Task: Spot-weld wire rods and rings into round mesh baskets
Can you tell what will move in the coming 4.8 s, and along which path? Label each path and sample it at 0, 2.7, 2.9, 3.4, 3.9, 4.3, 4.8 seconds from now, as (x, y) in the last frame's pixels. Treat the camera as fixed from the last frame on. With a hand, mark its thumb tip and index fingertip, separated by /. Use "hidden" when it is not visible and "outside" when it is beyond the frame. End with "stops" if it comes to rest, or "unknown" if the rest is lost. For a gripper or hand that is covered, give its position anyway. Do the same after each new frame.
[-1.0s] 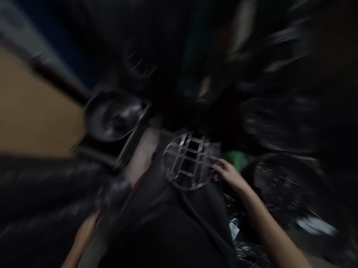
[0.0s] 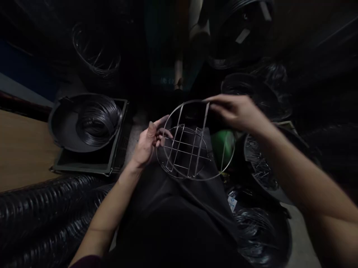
wire ring with two crossbars: (195, 140) (189, 154) (189, 154) (187, 152) (189, 153) (188, 153) (197, 154)
plain wire ring: hidden hidden (97, 128) (103, 132) (190, 153) (187, 152) (193, 153)

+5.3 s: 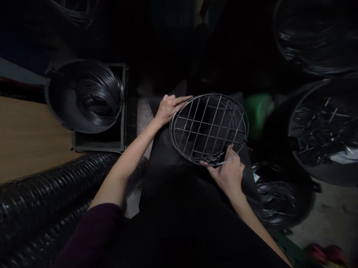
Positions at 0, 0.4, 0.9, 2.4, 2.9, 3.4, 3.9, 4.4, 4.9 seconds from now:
round wire mesh basket: (209, 130) (207, 124) (204, 125) (191, 123) (185, 123) (194, 114) (204, 106) (205, 107) (206, 78)
wire ring with two crossbars: (210, 129) (207, 124) (204, 125) (191, 123) (184, 122) hidden hidden hidden hidden
plain wire ring: (211, 130) (210, 125) (209, 126) (205, 126) (201, 123) hidden hidden hidden hidden
short wire rod: hidden hidden hidden hidden hidden hidden (352, 122) (222, 116) (213, 67)
left hand: (188, 101)/(192, 96) (190, 91)/(194, 88) (199, 99)/(203, 90) (196, 97)/(204, 86) (219, 89)/(210, 80) unknown
right hand: (203, 158)/(228, 142) (248, 148)/(246, 136) (242, 142)/(244, 127) (219, 155)/(245, 134) (301, 122)/(305, 120) (329, 114)/(329, 105) (333, 114)/(324, 116) (227, 120)/(221, 119) (210, 90)/(202, 82)

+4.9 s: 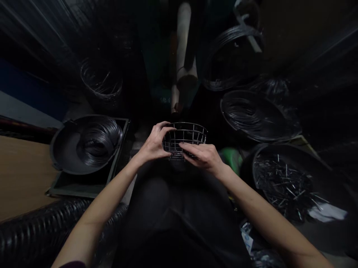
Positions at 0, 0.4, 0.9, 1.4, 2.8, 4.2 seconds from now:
round wire mesh basket: (184, 140) (182, 130) (181, 131) (181, 124) (173, 116) (176, 138)
short wire rod: (183, 139) (180, 130) (179, 129) (179, 120) hidden hidden
short wire rod: hidden hidden hidden hidden (223, 136) (179, 139)
left hand: (174, 153)/(175, 130) (173, 144)/(173, 122) (174, 143)/(172, 122) (172, 136)/(170, 112) (163, 126)/(149, 97) (170, 152)/(170, 132)
right hand: (182, 153)/(177, 146) (181, 143)/(175, 138) (181, 142)/(176, 137) (179, 133)/(175, 127) (231, 133)/(217, 136) (177, 153)/(176, 140)

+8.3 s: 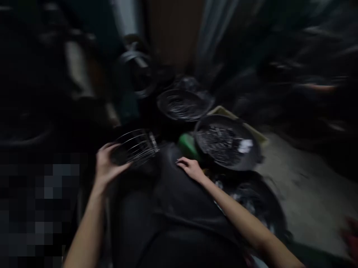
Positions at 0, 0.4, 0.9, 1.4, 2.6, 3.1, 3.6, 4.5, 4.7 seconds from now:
round wire mesh basket: hidden (130, 152) (121, 148) (118, 144) (113, 139) (113, 133) (111, 136) stops
short wire rod: (178, 161) (135, 154) (121, 144) (117, 139) hidden hidden hidden hidden hidden
short wire rod: hidden hidden hidden hidden hidden (162, 158) (166, 167) (166, 163) (167, 162)
right hand: (181, 159)/(179, 159) (137, 159)/(136, 158) (126, 154)/(121, 152) (124, 148)/(119, 147) (121, 129)/(124, 127) (163, 158)/(162, 160) (166, 168)/(164, 170) (166, 165)/(165, 163) (166, 165)/(165, 163)

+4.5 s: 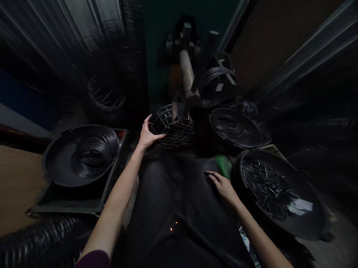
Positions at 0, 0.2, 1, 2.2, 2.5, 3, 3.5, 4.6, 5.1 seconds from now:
round wire mesh basket: (172, 126) (172, 125) (173, 126) (184, 136) (183, 135) (182, 133) (178, 130) (175, 124) (176, 129)
short wire rod: (208, 173) (208, 171) (211, 173) (183, 132) (183, 130) hidden hidden hidden hidden
left hand: (165, 133)/(151, 113) (165, 134)/(150, 114) (164, 138)/(148, 120) (175, 145)/(175, 128) (175, 142)/(176, 125) (176, 139)/(175, 123) (174, 130)/(173, 115) (166, 137)/(156, 110) unknown
right hand: (208, 174)/(204, 172) (208, 174)/(204, 171) (211, 177)/(208, 171) (187, 143)/(181, 140) (186, 141)/(180, 136) (185, 137)/(179, 133) (188, 127)/(185, 126) (248, 176)/(250, 176) (255, 175)/(256, 176)

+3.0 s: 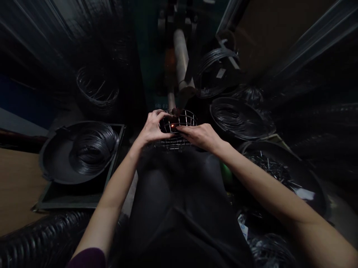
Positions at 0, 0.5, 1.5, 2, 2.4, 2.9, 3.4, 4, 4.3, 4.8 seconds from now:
round wire mesh basket: (178, 130) (174, 126) (171, 119) (172, 125) (173, 129) (174, 136) (181, 141) (180, 129) (180, 130) (176, 127)
short wire rod: hidden hidden hidden hidden hidden (220, 170) (183, 139) (180, 125) (180, 125) hidden
left hand: (172, 136)/(171, 118) (170, 126)/(168, 110) (162, 134)/(150, 105) unknown
right hand: (182, 134)/(176, 129) (184, 122)/(182, 122) (249, 169)/(251, 169) (257, 167)/(257, 169) (259, 166)/(261, 166) (217, 171)/(217, 166) (182, 151)/(179, 145) (182, 136)/(177, 132) (182, 134)/(176, 130) (185, 125)/(185, 124)

